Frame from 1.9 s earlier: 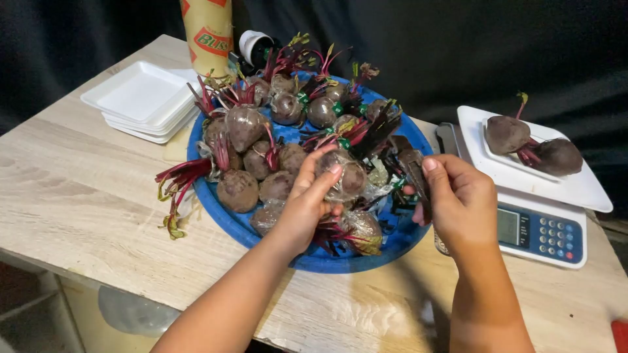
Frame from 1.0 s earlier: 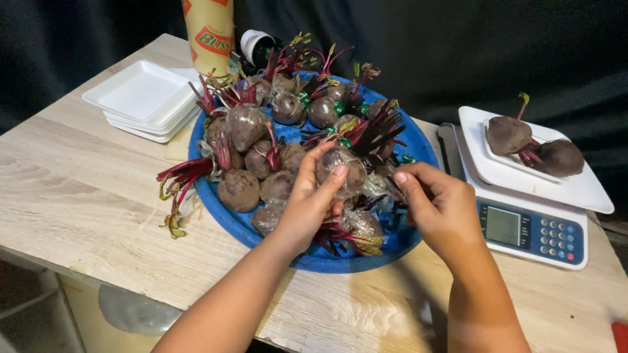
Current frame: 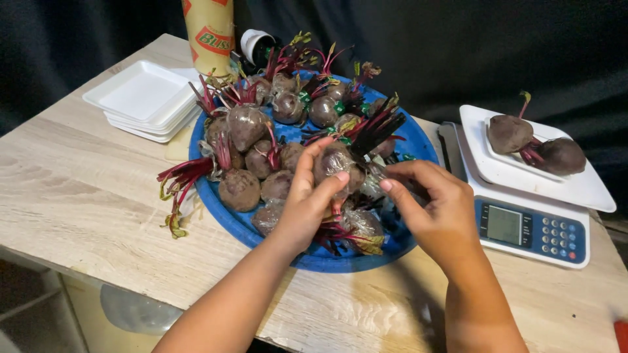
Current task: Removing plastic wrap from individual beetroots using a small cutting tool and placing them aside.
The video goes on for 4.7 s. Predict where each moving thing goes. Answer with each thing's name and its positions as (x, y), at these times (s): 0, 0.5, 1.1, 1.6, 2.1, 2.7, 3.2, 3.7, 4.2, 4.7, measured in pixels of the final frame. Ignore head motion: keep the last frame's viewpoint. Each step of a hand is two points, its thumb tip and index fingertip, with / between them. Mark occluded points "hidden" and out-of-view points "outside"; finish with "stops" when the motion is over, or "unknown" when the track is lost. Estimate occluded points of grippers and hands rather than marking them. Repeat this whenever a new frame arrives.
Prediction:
plastic-wrapped beetroot with long stems: (339, 170) (334, 168) (336, 179) (336, 178) (331, 175) (332, 177) (330, 171) (339, 179) (351, 183) (351, 183)
small metal cutter with green handle: (395, 183) (393, 181) (385, 186) (380, 185) (382, 183) (383, 184) (383, 183) (394, 196) (396, 202) (402, 203)
left hand: (344, 173)/(331, 137) (340, 174)/(328, 140) (331, 170)/(333, 143) (327, 171)/(327, 149) (326, 168)/(321, 145) (334, 176)/(332, 150) (341, 183)/(322, 142) (359, 196)/(333, 153) (365, 201)/(348, 160) (366, 201)/(345, 155)
right hand: (385, 180)/(385, 172) (379, 181)/(382, 175) (373, 185)/(375, 180) (370, 184)/(373, 176) (373, 181)/(376, 175) (372, 182)/(375, 176) (371, 183)/(374, 177) (381, 193)/(386, 185) (389, 201)/(393, 195) (396, 197)/(403, 193)

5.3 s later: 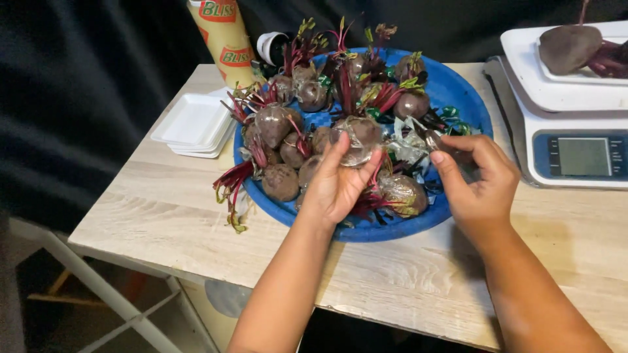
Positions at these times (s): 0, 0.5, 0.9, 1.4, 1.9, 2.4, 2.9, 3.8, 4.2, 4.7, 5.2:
plastic-wrapped beetroot with long stems: (356, 140) (367, 144) (375, 147) (381, 150) (378, 152) (374, 152) (376, 151) (374, 152) (372, 154) stops
small metal cutter with green handle: (444, 150) (441, 153) (438, 155) (441, 160) (438, 157) (439, 156) (438, 165) (432, 159) (432, 159) (429, 161) (428, 163)
left hand: (346, 135)/(354, 131) (359, 138)/(348, 119) (395, 160)/(361, 120) (398, 164)/(368, 123) (400, 165)/(365, 123) (401, 168)/(360, 123) (402, 169)/(362, 123) (402, 169)/(363, 125) (405, 172)/(358, 126) (391, 158)/(359, 130) (392, 163)/(363, 133)
right hand: (437, 151)/(444, 143) (431, 150)/(436, 144) (435, 150)/(433, 146) (451, 143)/(437, 145) (441, 148)/(432, 150) (444, 149)/(434, 148) (441, 146)/(430, 148) (434, 152)/(429, 153) (428, 155)/(423, 154) (421, 161)/(419, 152) (414, 162)/(415, 152)

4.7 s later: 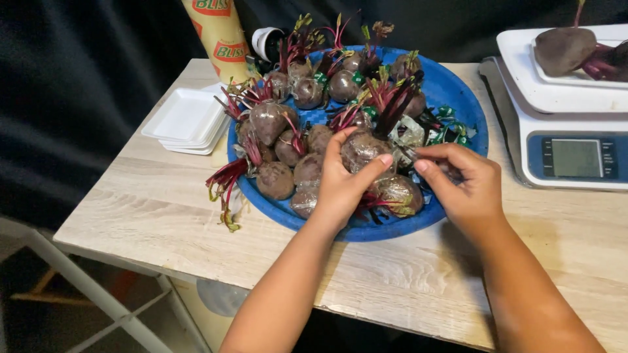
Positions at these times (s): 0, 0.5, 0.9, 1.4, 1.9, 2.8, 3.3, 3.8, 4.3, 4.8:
small metal cutter with green handle: (426, 161) (425, 164) (419, 166) (418, 168) (417, 168) (416, 166) (415, 165) (420, 166) (429, 161) (424, 174)
left hand: (387, 158)/(355, 129) (389, 163)/(359, 132) (385, 165)/(356, 129) (390, 168)/(366, 138) (393, 170)/(355, 129) (390, 172)/(353, 132) (385, 172)/(352, 135) (388, 177)/(357, 139) (386, 165)/(349, 133) (376, 166)/(349, 136)
right hand: (417, 161)/(416, 152) (410, 162)/(412, 152) (405, 164)/(409, 156) (404, 165)/(408, 157) (403, 166)/(408, 159) (405, 165)/(410, 156) (403, 167)/(408, 159) (410, 161)/(415, 156) (418, 157)/(423, 149) (415, 171)/(420, 161)

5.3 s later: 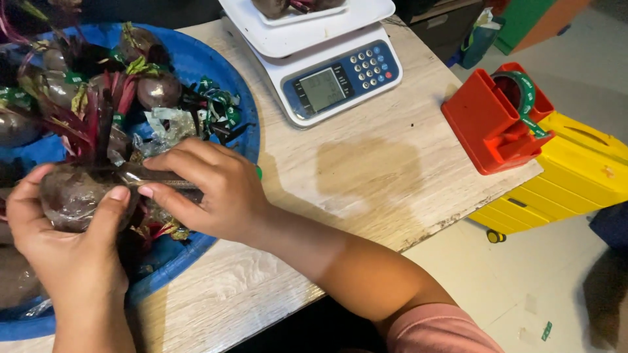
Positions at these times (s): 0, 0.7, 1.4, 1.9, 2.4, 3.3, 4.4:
plastic-wrapped beetroot with long stems: (78, 196) (80, 198) (84, 194) (83, 196) (90, 193) (97, 190) (81, 187)
small metal cutter with green handle: (160, 180) (155, 185) (156, 184) (155, 185) (187, 141) (188, 162) (175, 155)
left hand: (119, 191)/(47, 172) (121, 191)/(47, 172) (123, 191)/(53, 171) (122, 192)/(52, 172) (130, 190)/(51, 163) (109, 185)/(81, 158) (128, 194)/(44, 160)
right hand: (144, 186)/(146, 166) (140, 191)/(142, 171) (138, 193)/(142, 171) (136, 193)/(142, 173) (191, 129)/(184, 129) (182, 144)/(175, 149) (183, 152)/(183, 146)

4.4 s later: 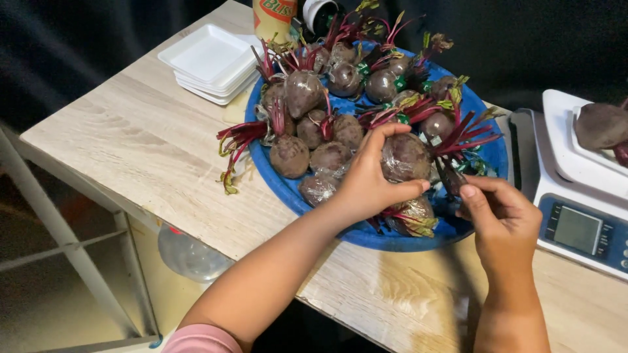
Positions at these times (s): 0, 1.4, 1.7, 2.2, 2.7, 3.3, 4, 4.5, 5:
plastic-wrapped beetroot with long stems: (405, 158) (405, 160) (399, 152) (399, 162) (387, 161) (391, 155) (312, 111) (208, 86) (292, 105)
small metal cutter with green handle: (454, 183) (454, 207) (459, 184) (484, 181) (474, 185) (469, 183) (557, 175) (545, 188) (526, 181)
left hand: (423, 184)/(406, 131) (421, 187)/(411, 135) (408, 179)/(404, 126) (401, 143)/(406, 148) (379, 128)/(419, 150) (416, 163)/(401, 124) (351, 117)/(299, 93) (257, 103)/(201, 74) (329, 138)/(306, 88)
right hand: (466, 187)/(464, 182) (461, 183)/(448, 196) (462, 184)/(461, 176) (488, 185)/(492, 175) (474, 187)/(477, 178) (470, 185)/(475, 177) (558, 183)/(562, 177) (545, 187)/(549, 184) (524, 181)/(532, 179)

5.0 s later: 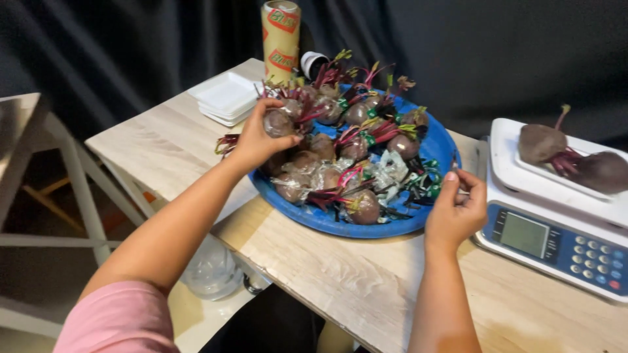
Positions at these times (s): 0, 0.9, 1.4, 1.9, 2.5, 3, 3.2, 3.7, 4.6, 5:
plastic-wrapped beetroot with long stems: (280, 123) (290, 145) stops
small metal cutter with green handle: (456, 176) (448, 180) (446, 180) (441, 179) (438, 178) (438, 177) (439, 179) (437, 179) (442, 183) (435, 170)
plastic-wrapped beetroot with green tape: (328, 109) (328, 109) (334, 111) (331, 113) (327, 119) (329, 121) (328, 126) (330, 131) (408, 154) (424, 261)
left hand: (297, 140)/(281, 103) (306, 105)/(301, 53) (331, 113)/(334, 95) (331, 118)/(323, 106) (330, 129)/(322, 109) (343, 126)/(327, 105) (334, 126)/(327, 109) (344, 141)/(332, 136) (401, 144)/(405, 139) (399, 235)/(426, 246)
right hand: (455, 176)/(460, 175) (448, 182)/(449, 179) (445, 179)/(451, 177) (435, 173)/(444, 172) (431, 174)/(442, 171) (431, 172)/(442, 171) (433, 174)/(442, 173) (430, 175)/(440, 173) (436, 177)/(445, 172) (432, 171)/(439, 173)

